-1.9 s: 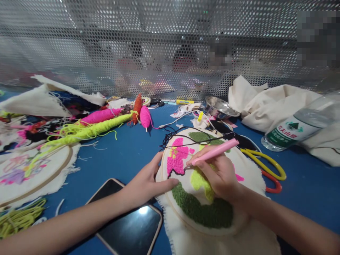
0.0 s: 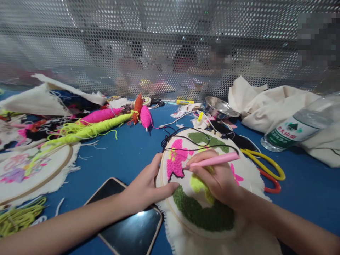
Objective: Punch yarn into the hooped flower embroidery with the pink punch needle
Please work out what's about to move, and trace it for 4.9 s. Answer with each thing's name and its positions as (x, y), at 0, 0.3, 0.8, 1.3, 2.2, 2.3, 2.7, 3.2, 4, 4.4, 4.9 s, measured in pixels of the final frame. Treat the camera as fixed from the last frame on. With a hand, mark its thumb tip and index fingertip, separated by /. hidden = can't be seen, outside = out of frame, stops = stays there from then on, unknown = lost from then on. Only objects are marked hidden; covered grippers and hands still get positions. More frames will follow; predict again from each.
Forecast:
pink punch needle: (214, 161) (202, 174) (220, 157) (201, 173) (224, 156) (225, 156) (211, 160) (219, 153) (204, 160) (220, 155) (219, 155)
right hand: (191, 166)/(191, 169) (182, 175)/(186, 179) (197, 162)/(191, 166) (182, 172)/(185, 174) (200, 160)/(191, 162) (200, 160)/(191, 162) (189, 164)/(188, 166) (199, 158)/(191, 163) (187, 166)/(184, 161) (197, 159)/(191, 162) (194, 161)/(192, 164)

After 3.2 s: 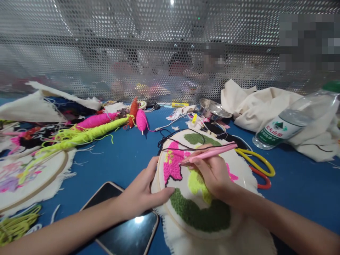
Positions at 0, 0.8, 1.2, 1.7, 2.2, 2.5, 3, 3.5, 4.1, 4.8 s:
pink punch needle: (211, 153) (197, 161) (212, 155) (211, 155) (202, 159) (209, 152) (211, 152) (212, 150) (193, 170) (198, 158)
right hand: (192, 158)/(185, 164) (181, 167)/(178, 162) (191, 160)/(186, 163) (188, 161)/(186, 165) (180, 167)/(183, 168) (189, 158)/(187, 163) (193, 156)/(189, 162) (195, 154)/(191, 158) (182, 166)/(184, 167) (183, 162)/(186, 164)

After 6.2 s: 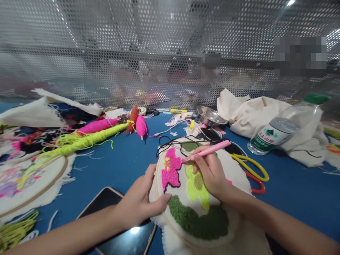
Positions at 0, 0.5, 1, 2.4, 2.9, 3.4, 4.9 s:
pink punch needle: (209, 150) (195, 164) (209, 151) (192, 166) (200, 200) (198, 178) (208, 187)
hooped embroidery with pink and green flowers: (198, 193) (198, 193) (198, 193) (207, 220) (208, 252) stops
left hand: (172, 193)/(169, 169) (172, 196)/(169, 170) (172, 193)/(168, 171) (170, 202)/(172, 187) (177, 207)/(162, 206) stops
right hand: (195, 155)/(192, 157) (183, 164)/(182, 166) (194, 155)/(189, 157) (183, 181)/(184, 185) (187, 208)/(188, 209) (187, 196)/(188, 172) (195, 197)/(195, 196)

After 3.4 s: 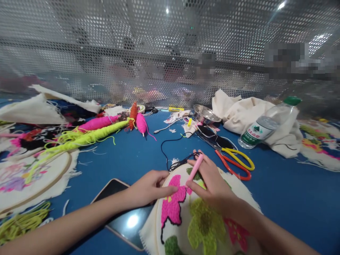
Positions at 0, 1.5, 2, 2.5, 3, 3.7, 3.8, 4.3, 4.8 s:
pink punch needle: (196, 167) (205, 174) (211, 171) (213, 170) (213, 175) (219, 175) (219, 175) (218, 176) (203, 177)
left hand: (181, 188)/(167, 190) (180, 190)/(166, 191) (181, 188)/(167, 191) (180, 190)/(166, 192) (181, 196)/(170, 193) (180, 195)/(166, 192) (180, 195)/(166, 191) (179, 195)/(166, 192) (178, 199)/(168, 194)
right hand: (187, 183)/(187, 163) (194, 182)/(194, 182) (199, 178)/(198, 177) (199, 178)/(198, 177) (199, 183)/(195, 184) (203, 180)/(198, 182) (203, 181)/(197, 184) (202, 182)/(196, 185) (193, 184)/(190, 184)

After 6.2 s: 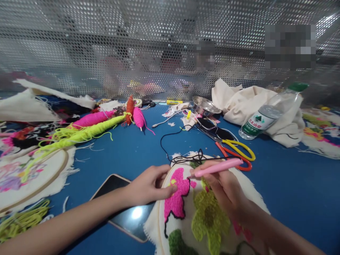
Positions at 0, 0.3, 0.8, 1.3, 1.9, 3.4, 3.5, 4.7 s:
pink punch needle: (218, 167) (214, 169) (212, 173) (206, 173) (206, 171) (203, 176) (206, 174) (215, 166)
right hand: (206, 175)/(197, 176) (204, 175)/(197, 179) (200, 179)/(192, 179) (195, 182)/(189, 181) (190, 179)/(190, 180) (190, 183)/(186, 184) (191, 181)/(187, 181) (197, 171)/(190, 174)

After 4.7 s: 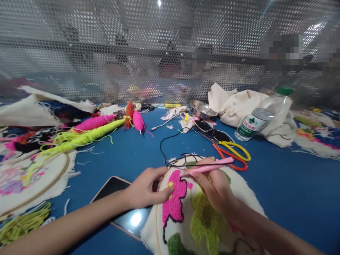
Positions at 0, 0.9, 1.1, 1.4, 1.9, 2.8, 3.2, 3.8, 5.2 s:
pink punch needle: (210, 166) (211, 166) (205, 167) (203, 168) (210, 167) (210, 164) (207, 165) (196, 177) (207, 169)
right hand: (194, 171)/(188, 174) (193, 171)/(187, 172) (187, 172)/(185, 175) (185, 175)/(183, 174) (191, 171)/(186, 176) (191, 169)/(186, 171) (189, 171)/(185, 173) (183, 176)/(182, 174) (190, 172)/(187, 170)

